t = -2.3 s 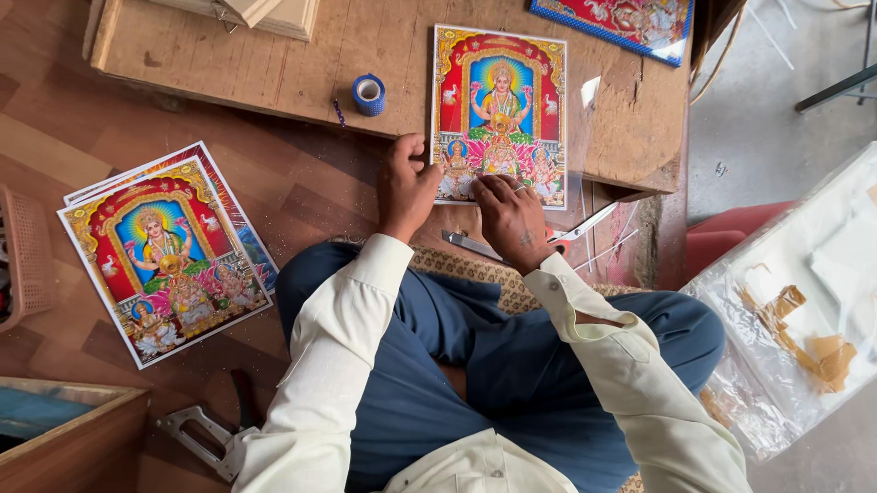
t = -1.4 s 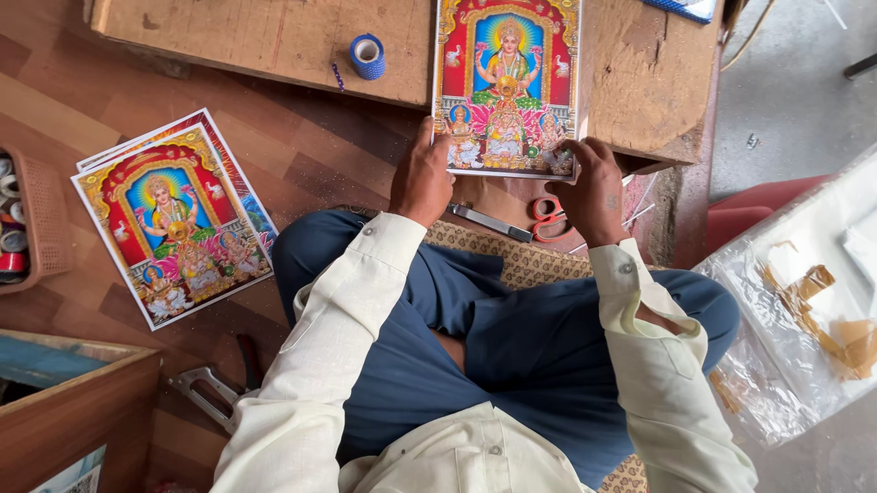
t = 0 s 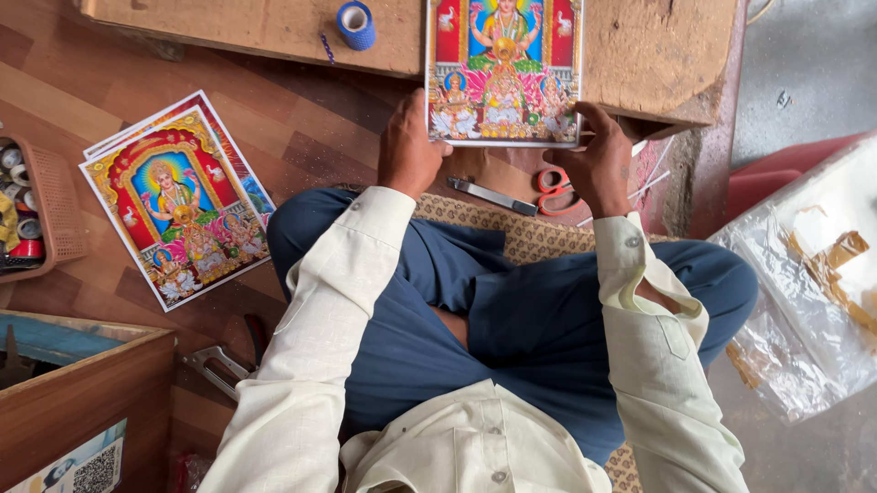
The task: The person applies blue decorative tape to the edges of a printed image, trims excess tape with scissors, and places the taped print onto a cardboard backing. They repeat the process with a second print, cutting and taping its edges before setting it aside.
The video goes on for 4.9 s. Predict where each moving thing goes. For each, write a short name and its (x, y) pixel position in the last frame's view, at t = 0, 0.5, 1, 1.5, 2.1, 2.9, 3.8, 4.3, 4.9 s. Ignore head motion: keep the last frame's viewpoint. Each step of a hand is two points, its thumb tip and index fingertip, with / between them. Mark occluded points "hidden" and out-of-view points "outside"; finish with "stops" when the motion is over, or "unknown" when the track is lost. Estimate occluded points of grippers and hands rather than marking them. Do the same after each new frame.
blue polka-dot tape roll: (356, 25) (356, 25) (356, 25) (356, 25) (356, 25) (413, 40) (506, 186) (501, 188) (398, 151)
left hand: (450, 146)/(425, 92) (449, 145)/(433, 113) (454, 145)/(440, 113) (457, 142)/(441, 108) (456, 142)/(438, 107) (420, 57)/(404, 29) (495, 206)/(499, 186) (515, 210)/(501, 192) (434, 158)/(401, 151)
right hand: (547, 156)/(573, 110) (548, 155)/(573, 112) (550, 147)/(579, 104) (555, 144)/(581, 100) (557, 143)/(582, 103) (527, 194)/(533, 174) (531, 193)/(524, 184) (522, 188)/(526, 191) (579, 142)/(577, 153)

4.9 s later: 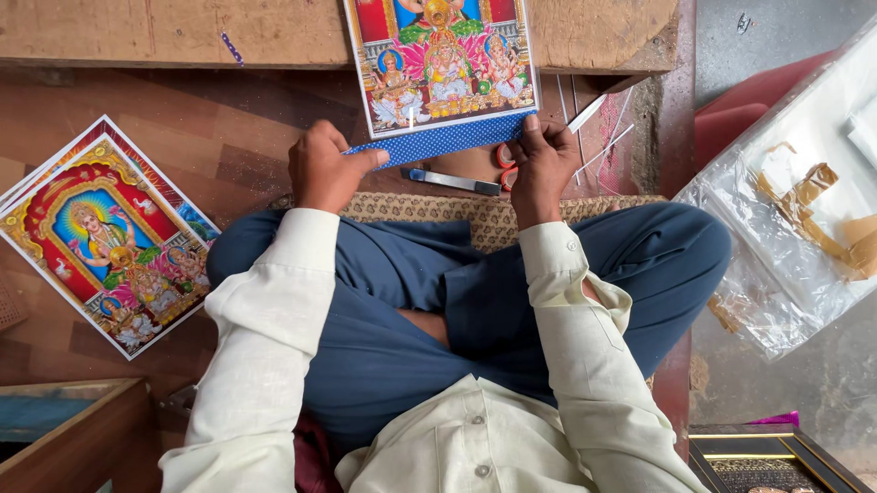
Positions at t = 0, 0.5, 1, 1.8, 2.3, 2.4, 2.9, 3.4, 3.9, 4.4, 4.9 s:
colorful deity print on backing board: (441, 55) (441, 55) (441, 55) (443, 67) (446, 65) (448, 60) (446, 54) (448, 54) (448, 51) (447, 38) outside
blue polka-dot tape roll: (343, 151) (349, 145) (351, 147) (356, 141) (360, 153) (363, 151) (370, 150) (370, 147) (370, 147) (377, 142) (375, 137)
orange-handled scissors: (565, 133) (565, 133) (565, 133) (565, 133) (565, 133) (565, 133) (565, 133) (565, 133) (565, 133) (565, 133) (545, 152)
left hand: (382, 153)/(346, 150) (381, 143)/(363, 136) (382, 143)/(366, 136) (383, 133)/(374, 135) (386, 130)/(378, 131) (389, 127)/(382, 129) (394, 127)/(389, 129) (394, 125)/(386, 125) (395, 123)/(387, 123) (401, 118)/(389, 119) (399, 112)/(398, 111)
right hand: (535, 112)/(535, 123) (541, 107)/(539, 118) (541, 107)/(540, 120) (540, 103)/(538, 101) (546, 94)/(541, 96) (543, 89)/(536, 97) (473, 90)/(488, 80) (526, 76)/(540, 50) (534, 96)/(533, 71) (559, 109)/(561, 102) (511, 130)/(548, 141)

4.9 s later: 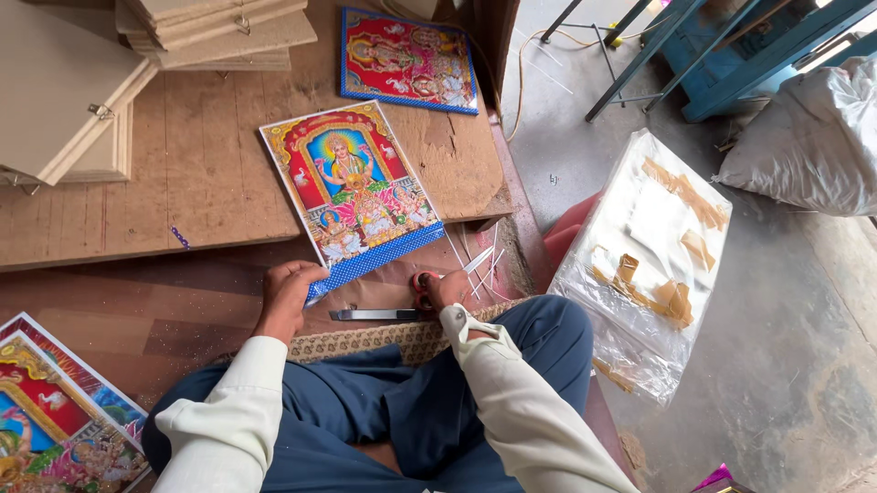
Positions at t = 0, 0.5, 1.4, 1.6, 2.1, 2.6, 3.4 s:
colorful deity print on backing board: (352, 186) (350, 183) (364, 201) stops
blue polka-dot tape roll: (310, 290) (314, 290) (321, 288) (320, 291) (291, 262) (210, 218) (210, 218)
orange-handled scissors: (449, 279) (455, 289) (343, 339) (345, 340) (375, 331) (385, 295) (400, 298)
left hand: (330, 267)/(328, 267) (330, 267)/(325, 240) (318, 271)/(324, 240) (319, 273)/(323, 241) (295, 263)/(292, 228) (332, 224)/(324, 203) (375, 263)/(359, 230)
right hand: (420, 268)/(450, 272) (471, 251)/(464, 272) (358, 353)/(351, 345) (357, 357)/(352, 347) (398, 360)/(390, 331) (407, 305)/(397, 291) (401, 247)/(402, 219)

